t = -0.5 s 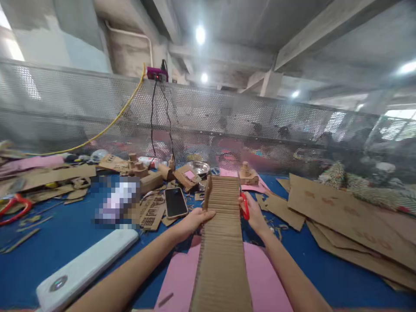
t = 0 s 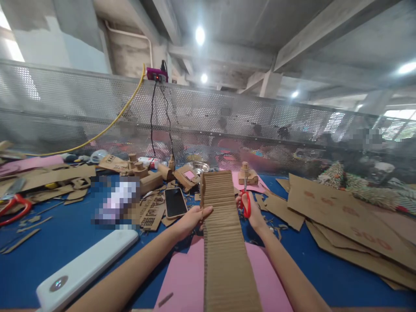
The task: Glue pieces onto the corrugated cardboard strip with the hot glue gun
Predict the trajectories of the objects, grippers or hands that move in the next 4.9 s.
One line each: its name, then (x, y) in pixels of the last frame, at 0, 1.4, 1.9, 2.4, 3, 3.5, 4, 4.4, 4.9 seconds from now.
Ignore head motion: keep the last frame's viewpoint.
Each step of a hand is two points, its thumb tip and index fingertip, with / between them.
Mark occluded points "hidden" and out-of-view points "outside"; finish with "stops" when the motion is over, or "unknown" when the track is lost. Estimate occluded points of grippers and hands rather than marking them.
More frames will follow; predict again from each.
corrugated cardboard strip: (225, 236) (225, 235) (237, 257) (243, 253) (240, 240) (239, 238) (236, 240) (237, 240) (240, 239)
red-handled scissors: (246, 198) (249, 232) (268, 257) (272, 215) (274, 215) (265, 214) stops
blue hot glue gun: hidden (217, 196) (217, 196) (217, 196) (217, 196) (217, 196) (217, 196) (217, 193) (224, 181)
left hand: (211, 207)/(212, 215) (170, 223)/(178, 193) (162, 280)/(185, 245) (198, 226)/(192, 221) (200, 224)/(190, 217) (196, 227)/(187, 218) (197, 227)/(187, 220) (200, 223)/(185, 220) (198, 223)/(187, 229)
right hand: (243, 195)/(240, 197) (261, 221)/(254, 214) (273, 234)/(269, 226) (267, 209)/(275, 206) (274, 211)/(279, 214) (267, 201)/(271, 196) (222, 202)/(226, 194) (221, 197)/(225, 190) (223, 191)/(231, 183)

